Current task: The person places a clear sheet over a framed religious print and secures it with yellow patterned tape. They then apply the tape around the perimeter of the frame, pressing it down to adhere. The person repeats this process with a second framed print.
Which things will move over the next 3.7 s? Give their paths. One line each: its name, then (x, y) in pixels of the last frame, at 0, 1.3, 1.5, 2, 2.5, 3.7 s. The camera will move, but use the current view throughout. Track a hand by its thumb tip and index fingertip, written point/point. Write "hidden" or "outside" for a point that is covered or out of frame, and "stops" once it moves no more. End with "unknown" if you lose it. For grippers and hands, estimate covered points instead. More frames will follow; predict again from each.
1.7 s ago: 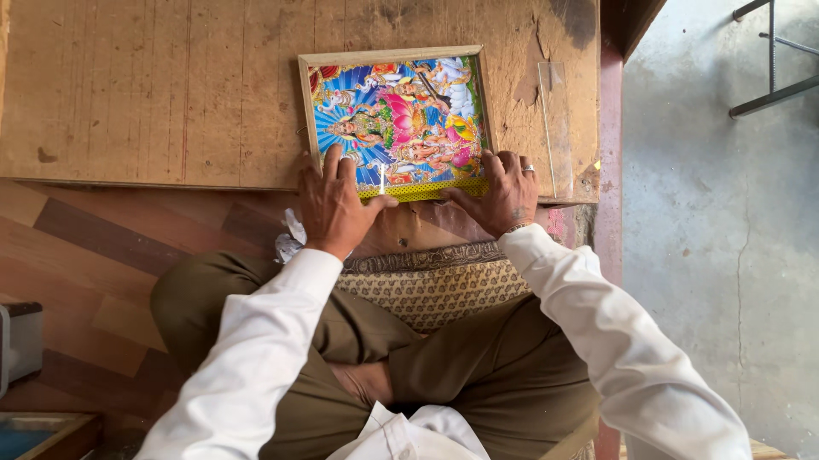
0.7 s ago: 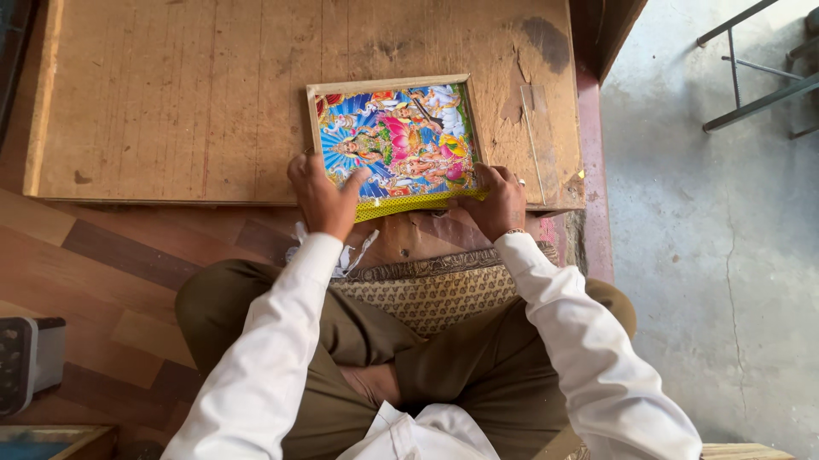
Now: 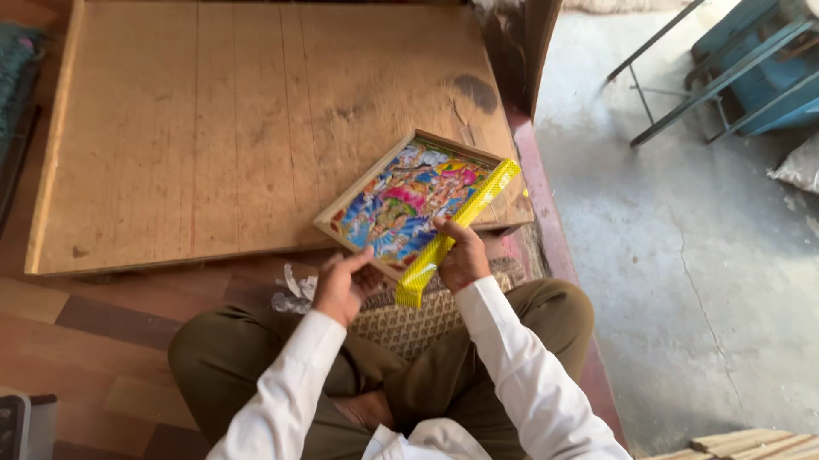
framed colorful religious print: (412, 204) (363, 198) (365, 198) (345, 199) (353, 203) (362, 201)
roll of yellow patterned tape: (409, 293) (492, 161) (493, 166) (488, 163) (491, 164) (496, 170)
left hand: (366, 252)/(360, 252) (292, 167)/(297, 175) (290, 167)/(295, 176) (290, 166)/(293, 178) (330, 187)/(332, 158) (460, 174)/(457, 171)
right hand: (440, 217)/(438, 212) (386, 166)/(398, 161) (388, 159)/(401, 161) (353, 190)/(347, 173) (349, 188)/(346, 169) (484, 158)/(494, 146)

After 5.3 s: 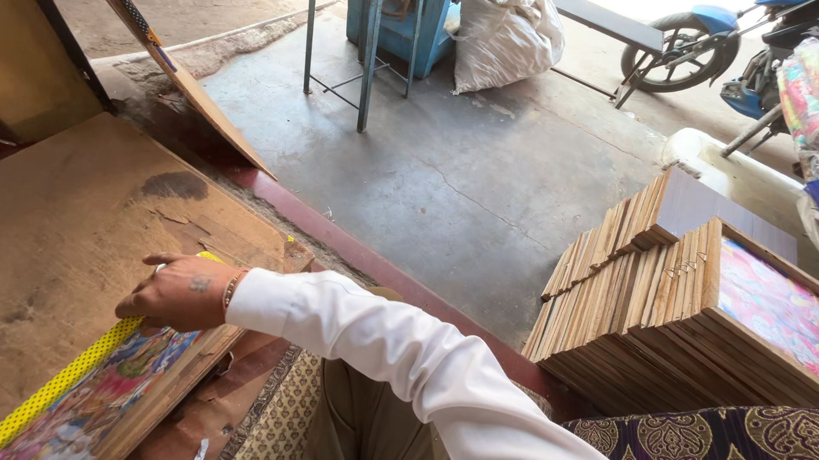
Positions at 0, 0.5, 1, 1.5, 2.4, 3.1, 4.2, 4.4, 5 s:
framed colorful religious print: (109, 390) (88, 392) (126, 379) (109, 357) stops
roll of yellow patterned tape: hidden hidden (257, 377) (253, 372) (238, 392) outside outside outside outside
left hand: (64, 419)/(65, 407) (113, 435)/(111, 424) outside outside (250, 403)/(245, 398) outside outside outside outside
right hand: (147, 335)/(124, 315) (144, 331)/(142, 309) (223, 346)/(226, 356) (226, 332)/(220, 347) (219, 338)/(217, 346) (257, 338)/(249, 327) (246, 351)/(244, 345) (244, 346)/(244, 337) (137, 459)/(153, 443)

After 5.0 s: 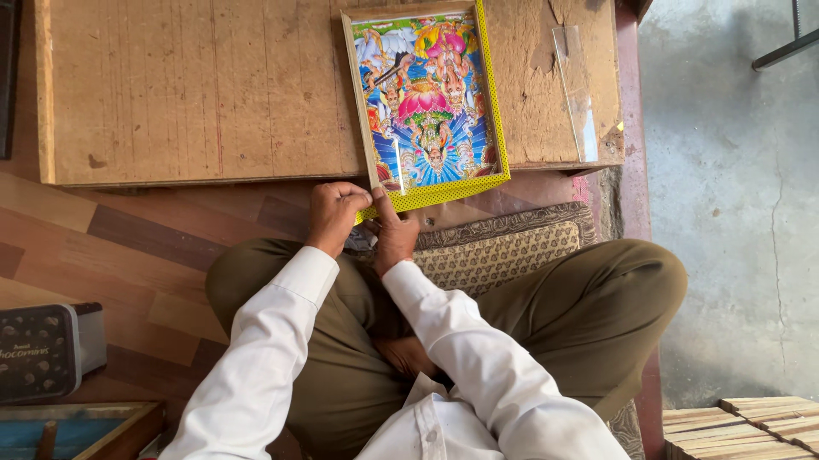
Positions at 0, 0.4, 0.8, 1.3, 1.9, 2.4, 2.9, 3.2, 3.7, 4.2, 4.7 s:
framed colorful religious print: (426, 105) (447, 107) (482, 55) (436, 86) (446, 79) (444, 70) (441, 73) (440, 67) (427, 70) (419, 68) (427, 68)
roll of yellow patterned tape: (360, 216) (394, 234) (553, 210) (598, 84) (602, 67) (602, 38) (590, 54) (585, 52) (617, 39) (608, 33) (618, 25)
left hand: (368, 196)/(370, 197) (405, 207)/(400, 206) (468, 99)/outside (401, 84)/(349, 40) (472, 21)/(455, 10) (469, 15)/(448, 7) (470, 3)/(445, 4) outside outside outside outside
right hand: (381, 193)/(390, 189) (416, 194)/(422, 191) (526, 177)/(522, 160) (564, 67)/(555, 42) (565, 66)/(550, 21) (595, 26)/(562, 1) outside/(536, 5) outside (481, 27)/outside (471, 25)/outside (503, 27)/outside

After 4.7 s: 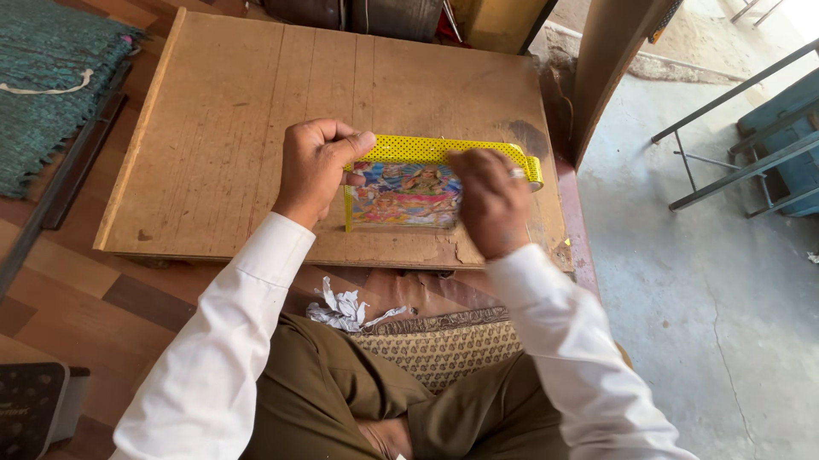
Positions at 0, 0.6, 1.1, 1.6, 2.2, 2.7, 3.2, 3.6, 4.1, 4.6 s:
framed colorful religious print: (416, 189) (423, 189) (422, 186) (419, 203) (423, 214) (426, 221) (426, 212) (423, 188) (420, 189) (432, 190)
roll of yellow patterned tape: (532, 174) (526, 169) (529, 170) (535, 192) (536, 206) (530, 229) (529, 228) (530, 175) (534, 171) (535, 164)
clear glass strip: hidden (536, 220) (539, 207) (479, 165) (472, 168) (463, 179) (576, 177) (529, 210) hidden hidden
left hand: (368, 136)/(365, 146) (365, 125)/(362, 134) (364, 127)/(360, 137) (365, 152)/(368, 161) (369, 173)/(372, 181) (370, 196)/(374, 206) (371, 190)/(374, 201) (365, 131)/(364, 143) (367, 138)/(360, 142) (420, 156)/(426, 141)
right hand: (464, 169)/(448, 150) (533, 246)/(558, 247) (528, 240)/(538, 235) (506, 237)/(519, 191) (480, 218)/(491, 170) (455, 260)/(480, 210) (585, 224)/(622, 194) (550, 223)/(575, 216) (456, 159)/(453, 137) (445, 161)/(449, 142)

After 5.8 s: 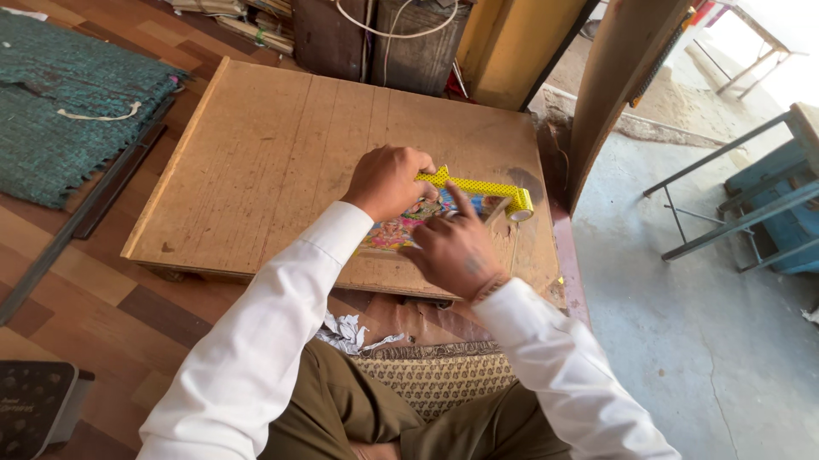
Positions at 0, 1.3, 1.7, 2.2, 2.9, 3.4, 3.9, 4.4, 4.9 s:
framed colorful religious print: (420, 215) (415, 220) (419, 225) (430, 223) (418, 212) (417, 263) (408, 256) stops
roll of yellow patterned tape: (520, 206) (523, 211) (522, 215) (524, 208) (503, 226) (484, 333) (455, 335) (367, 329) (310, 300)
left hand: (435, 191)/(432, 173) (448, 172)/(441, 172) (439, 181)/(429, 182) (434, 196)/(438, 185) (369, 210)/(355, 208) (356, 287)/(345, 277) (443, 363)/(449, 346) (382, 339)/(371, 332) (326, 301)/(313, 284)
right hand: (404, 250)/(422, 242) (446, 201)/(460, 176) (441, 208)/(446, 185) (455, 200)/(456, 180) (484, 203)/(483, 193) (489, 299)/(479, 301) (470, 308)/(460, 305) (469, 306)/(459, 308) (479, 318)/(478, 312)

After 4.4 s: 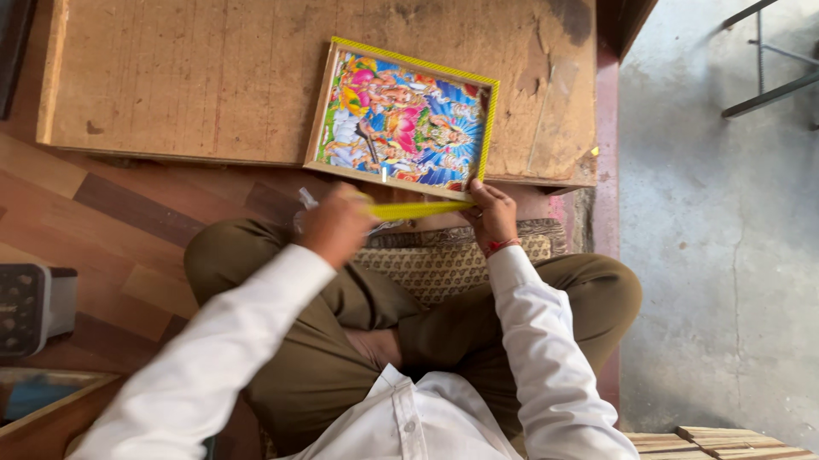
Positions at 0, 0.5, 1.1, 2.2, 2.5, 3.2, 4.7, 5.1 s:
framed colorful religious print: (403, 121) (406, 123) (406, 123) (406, 123) (406, 123) (406, 127) (401, 82) (419, 101)
roll of yellow patterned tape: (358, 211) (290, 179) (298, 187) (296, 191) (296, 191) (296, 193) hidden hidden
left hand: (377, 222)/(364, 214) (309, 179)/(292, 160) (314, 182)/(306, 171) (312, 179)/(306, 171) (312, 179)/(306, 172) (317, 181)/(313, 175) (399, 139)/(400, 137) (421, 57)/(434, 39)
right hand: (478, 180)/(467, 182) (490, 194)/(489, 186) (482, 200)/(487, 193) (482, 197)/(487, 193) (481, 197)/(487, 192) (478, 181)/(484, 186) (467, 114)/(465, 86) (459, 99)/(452, 69)

